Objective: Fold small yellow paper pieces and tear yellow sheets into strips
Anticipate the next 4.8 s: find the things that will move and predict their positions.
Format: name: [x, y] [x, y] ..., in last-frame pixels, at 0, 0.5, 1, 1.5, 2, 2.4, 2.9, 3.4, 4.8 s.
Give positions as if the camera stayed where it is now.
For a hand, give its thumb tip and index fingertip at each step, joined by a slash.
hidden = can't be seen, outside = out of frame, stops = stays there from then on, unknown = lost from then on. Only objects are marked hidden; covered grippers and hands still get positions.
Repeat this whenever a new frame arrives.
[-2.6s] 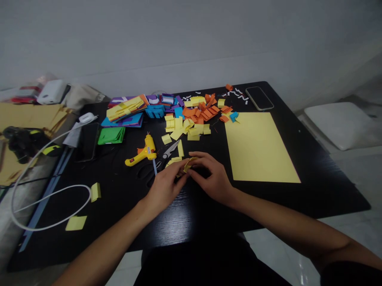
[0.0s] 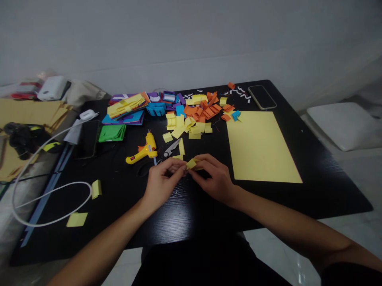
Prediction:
small yellow paper piece: [191, 164] [188, 167] [189, 164] [192, 164] [193, 166] [196, 167] [195, 167] [194, 168] [187, 173]
right hand: [192, 169]/[191, 171] [193, 170]/[189, 173] [194, 168]/[188, 168] [188, 170]/[189, 160] [188, 171]/[186, 163] [191, 170]/[187, 164] [192, 170]/[187, 164] [190, 171]/[186, 163] [189, 171]/[186, 160]

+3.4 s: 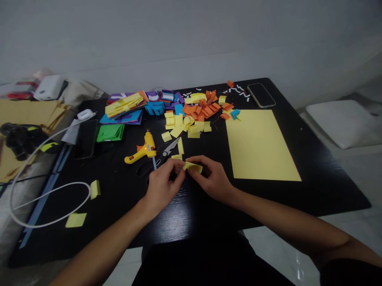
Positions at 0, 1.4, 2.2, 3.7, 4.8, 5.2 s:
small yellow paper piece: [193, 167] [186, 172] [190, 176] [188, 180] [184, 178] [184, 178]
left hand: [183, 169]/[186, 166] [180, 167]/[183, 165] [185, 169]/[188, 168] [185, 172]/[186, 173] [182, 174]/[185, 176] [183, 176]/[182, 173]
right hand: [189, 170]/[185, 162] [188, 170]/[185, 160] [189, 168]/[188, 167] [189, 173]/[189, 173] [195, 178]/[183, 167] [186, 183]/[182, 175]

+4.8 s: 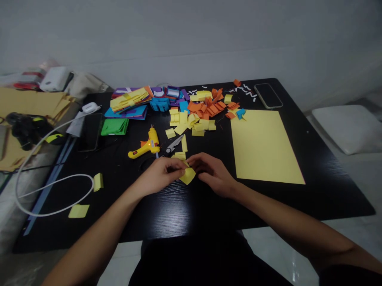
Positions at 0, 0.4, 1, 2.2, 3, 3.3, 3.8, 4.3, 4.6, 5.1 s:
small yellow paper piece: [187, 175] [187, 176] [188, 177] [193, 173] [193, 173] [190, 170] [189, 170] [185, 180] [194, 174] [194, 171]
left hand: [185, 171]/[189, 173] [186, 174]/[186, 170] [186, 170]/[187, 171] [188, 172]/[189, 167] [190, 170]/[189, 166] [187, 167]/[184, 162] [187, 163]/[182, 158] [189, 174]/[184, 165] [185, 170]/[187, 167] [193, 185]/[191, 171]
right hand: [198, 176]/[187, 164] [189, 180]/[185, 172] [190, 174]/[190, 171] [189, 170]/[190, 169] [192, 170]/[190, 168] [192, 170]/[188, 165] [192, 166]/[184, 165] [190, 183]/[183, 174] [189, 181]/[190, 175] [193, 175]/[191, 173]

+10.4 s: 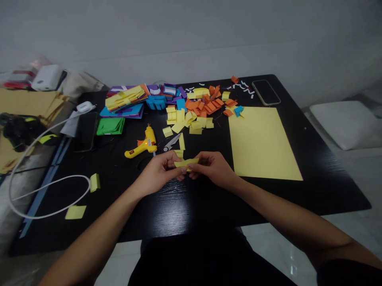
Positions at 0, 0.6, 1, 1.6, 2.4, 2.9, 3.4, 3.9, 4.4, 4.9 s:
left hand: [189, 169]/[180, 168] [186, 169]/[179, 167] [187, 169]/[182, 161] [185, 168]/[180, 159] [182, 160]/[180, 152] [186, 166]/[184, 154] [189, 166]/[186, 160] [186, 162]/[186, 159] [184, 162]/[185, 164] [187, 163]/[186, 163]
right hand: [187, 167]/[191, 167] [187, 169]/[189, 165] [188, 169]/[189, 164] [188, 167]/[190, 162] [191, 158]/[192, 149] [189, 160]/[192, 155] [190, 160]/[195, 155] [188, 164]/[191, 162] [190, 163]/[189, 161] [188, 163]/[191, 159]

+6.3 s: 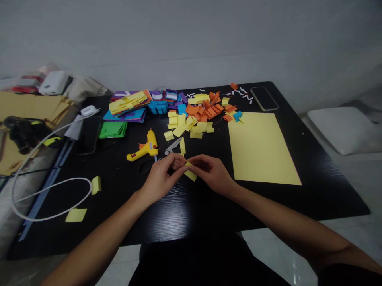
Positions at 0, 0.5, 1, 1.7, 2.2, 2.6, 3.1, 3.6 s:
small yellow paper piece: [190, 172] [191, 163] [190, 169] [190, 170] [190, 170] [188, 165] stops

